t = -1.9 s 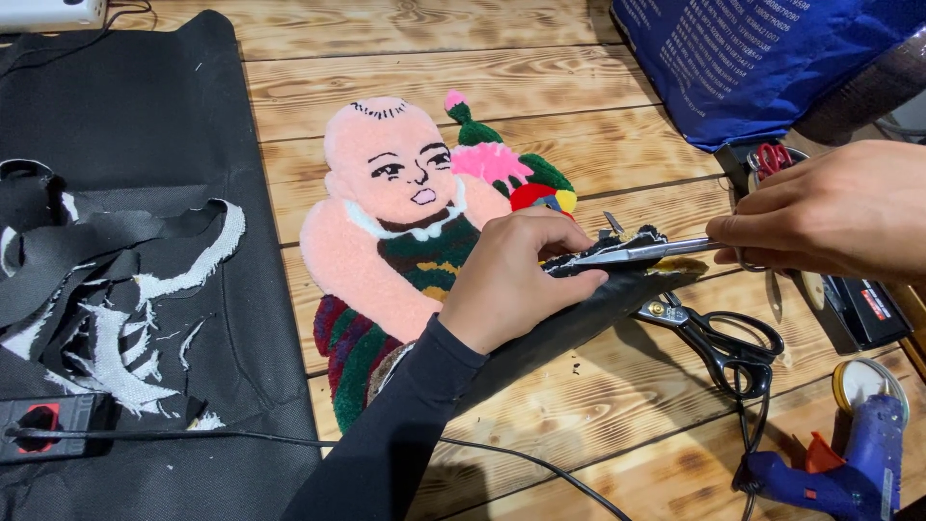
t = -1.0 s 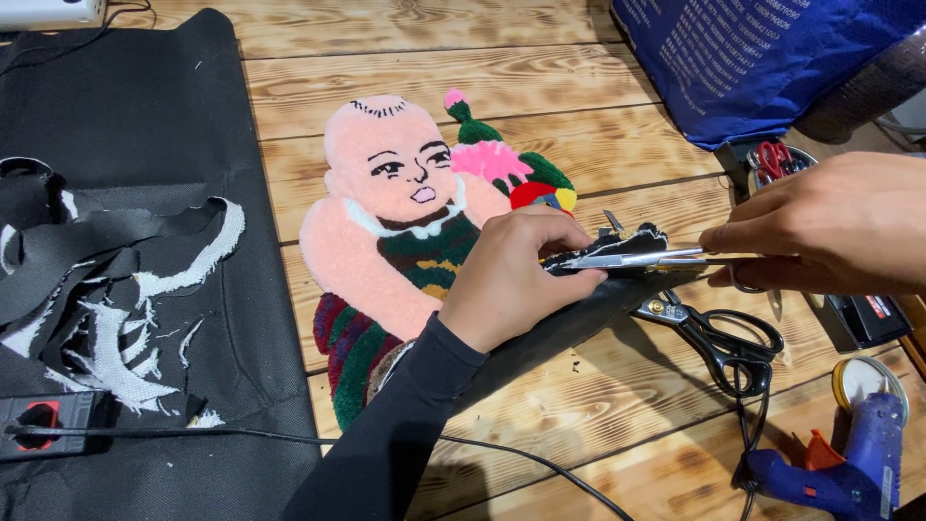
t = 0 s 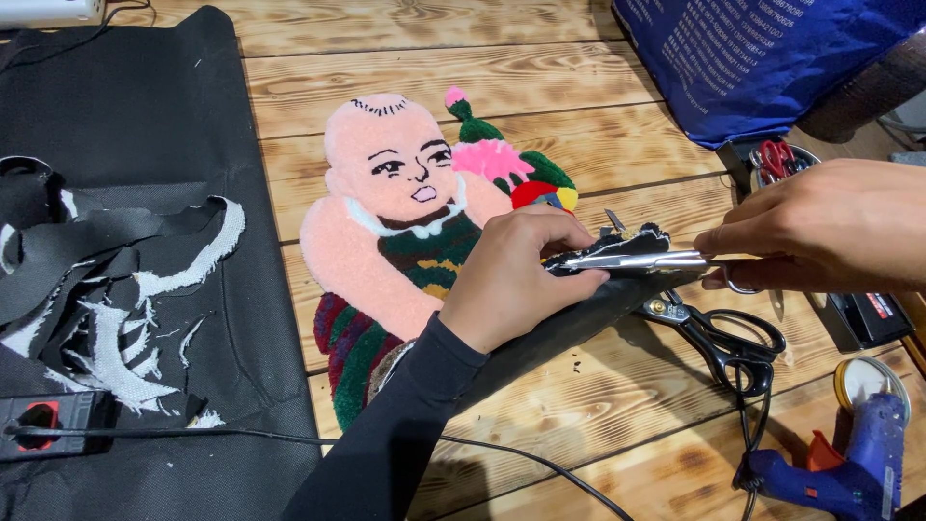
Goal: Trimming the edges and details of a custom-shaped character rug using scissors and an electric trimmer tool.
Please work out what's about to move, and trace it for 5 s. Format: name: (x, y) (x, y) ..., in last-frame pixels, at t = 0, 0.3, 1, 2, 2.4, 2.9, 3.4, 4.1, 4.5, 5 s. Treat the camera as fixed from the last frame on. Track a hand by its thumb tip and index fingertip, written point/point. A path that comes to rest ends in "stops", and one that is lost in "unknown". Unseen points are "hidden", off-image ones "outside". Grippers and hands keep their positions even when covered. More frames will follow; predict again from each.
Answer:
long silver scissors: (666, 260) (666, 259) (665, 258) (664, 314) (642, 294) (647, 251) (650, 215) (689, 203) (686, 188) (747, 255)
left hand: (599, 277)/(588, 245) (598, 279)/(589, 246) (600, 286)/(589, 247) (575, 272)/(549, 239) (555, 218)/(554, 224) (554, 205)/(571, 210) (604, 255)/(594, 213) (590, 246)/(616, 201) (600, 257)/(619, 214) (610, 278)/(650, 230)
right hand: (738, 290)/(692, 260) (745, 285)/(695, 258) (742, 286)/(692, 254) (734, 340)/(691, 312) (673, 332)/(652, 293) (654, 293)/(637, 265) (641, 254)/(633, 236) (699, 257)/(699, 213) (697, 249)/(690, 210) (834, 303)/(799, 253)

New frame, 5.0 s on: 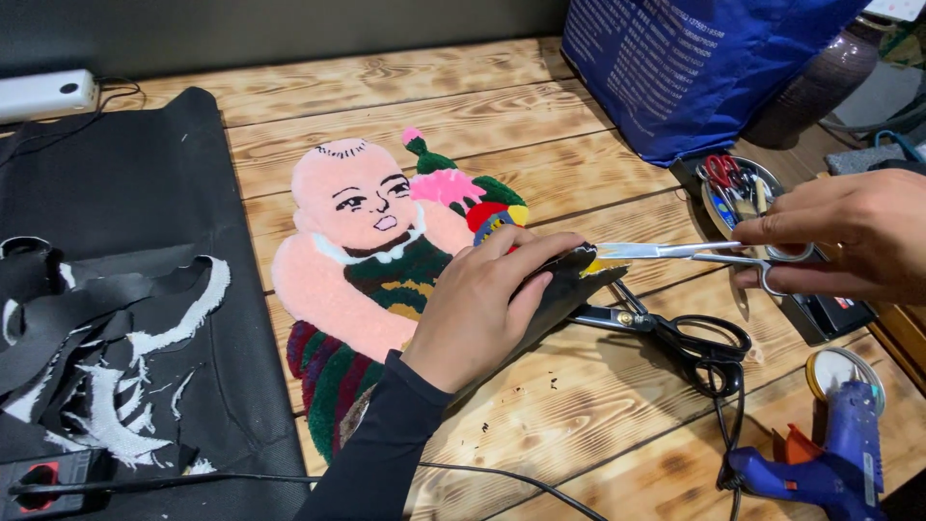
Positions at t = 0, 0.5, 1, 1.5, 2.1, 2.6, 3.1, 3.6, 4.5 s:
tufted baby-and-rooster rug: (412, 279) (415, 276) (411, 274) (407, 275) (403, 275) (400, 275) (396, 276) (391, 277) (388, 277)
long silver scissors: (692, 252) (694, 261) (696, 260) (702, 261) (711, 264) (718, 266) (722, 268) (727, 270) (730, 267)
left hand: (547, 281)/(573, 235) (557, 285)/(581, 245) (557, 290)/(583, 251) (555, 290)/(582, 256) (555, 294)/(582, 259) (559, 299)/(583, 262) (559, 301)/(583, 267) (555, 302)/(581, 268) (552, 304)/(579, 269)
right hand: (773, 286)/(736, 245) (772, 286)/(740, 254) (774, 284)/(748, 252) (793, 284)/(744, 262) (809, 289)/(765, 264) (798, 295)/(769, 264) (804, 295)/(780, 265) (821, 288)/(780, 259) (812, 289)/(786, 255)

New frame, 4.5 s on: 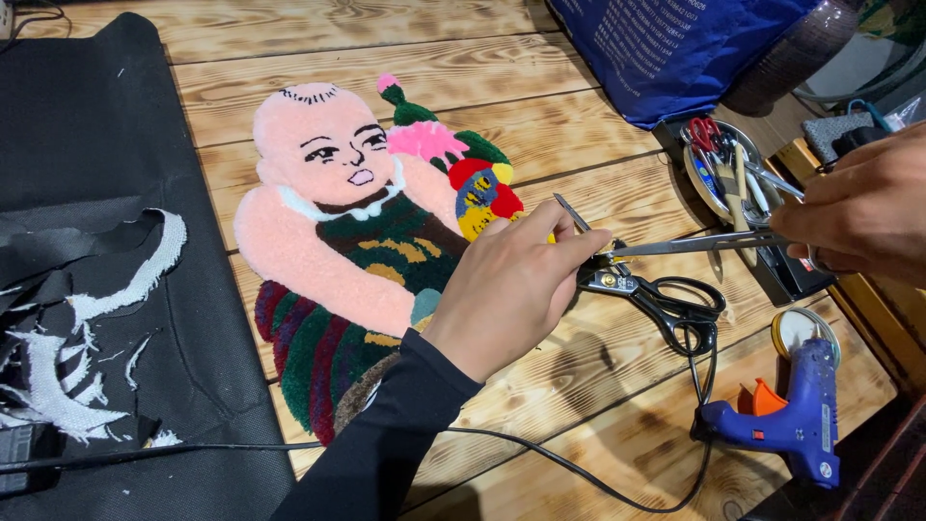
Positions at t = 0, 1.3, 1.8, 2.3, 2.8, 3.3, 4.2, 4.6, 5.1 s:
right hand: (806, 266)/(782, 232) (803, 276)/(788, 236) (808, 293)/(797, 262) (813, 285)/(800, 242) (808, 279)/(779, 233) (806, 262)/(792, 240) (809, 271)/(777, 238) (797, 269)/(773, 237) (790, 275)/(779, 241)

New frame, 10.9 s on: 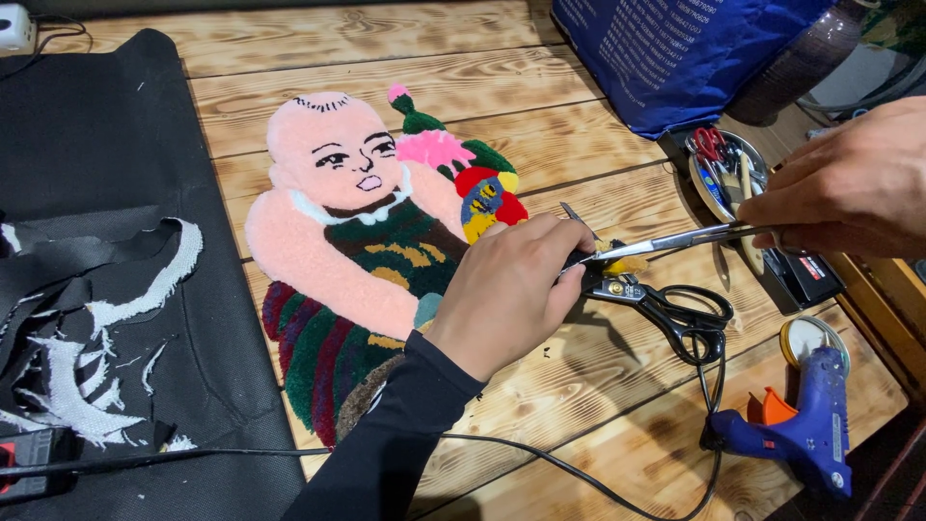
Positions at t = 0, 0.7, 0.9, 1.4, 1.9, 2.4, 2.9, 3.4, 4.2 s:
right hand: (779, 250)/(749, 222) (781, 252)/(743, 225) (774, 261)/(744, 225) (773, 260)/(742, 228) (762, 257)/(729, 234) (765, 264)/(729, 227) (775, 256)/(730, 221) (777, 250)/(730, 219) (775, 262)/(730, 223)

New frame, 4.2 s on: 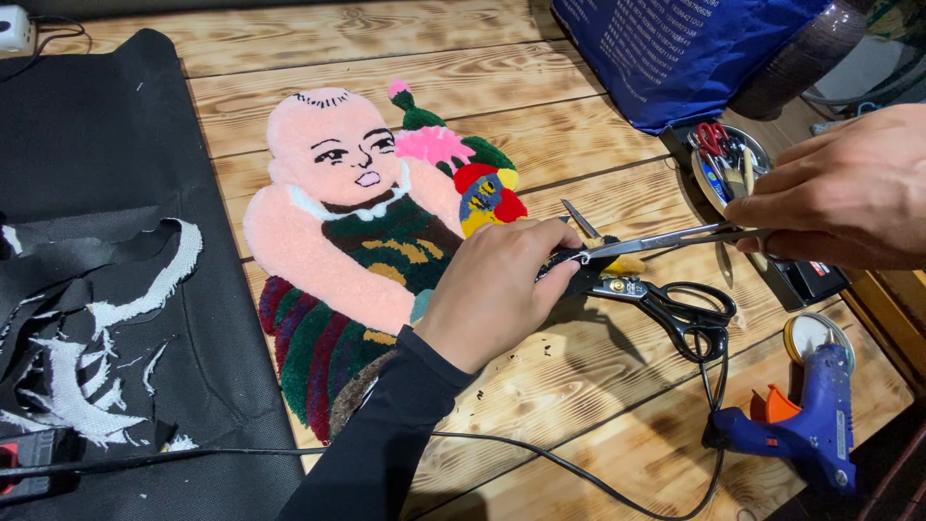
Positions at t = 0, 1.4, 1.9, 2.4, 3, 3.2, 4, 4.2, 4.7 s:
right hand: (777, 261)/(732, 221) (755, 256)/(714, 227) (757, 255)/(717, 220) (758, 263)/(719, 225) (752, 265)/(720, 230) (750, 265)/(715, 233) (741, 264)/(710, 237) (745, 259)/(708, 233) (735, 273)/(703, 242)

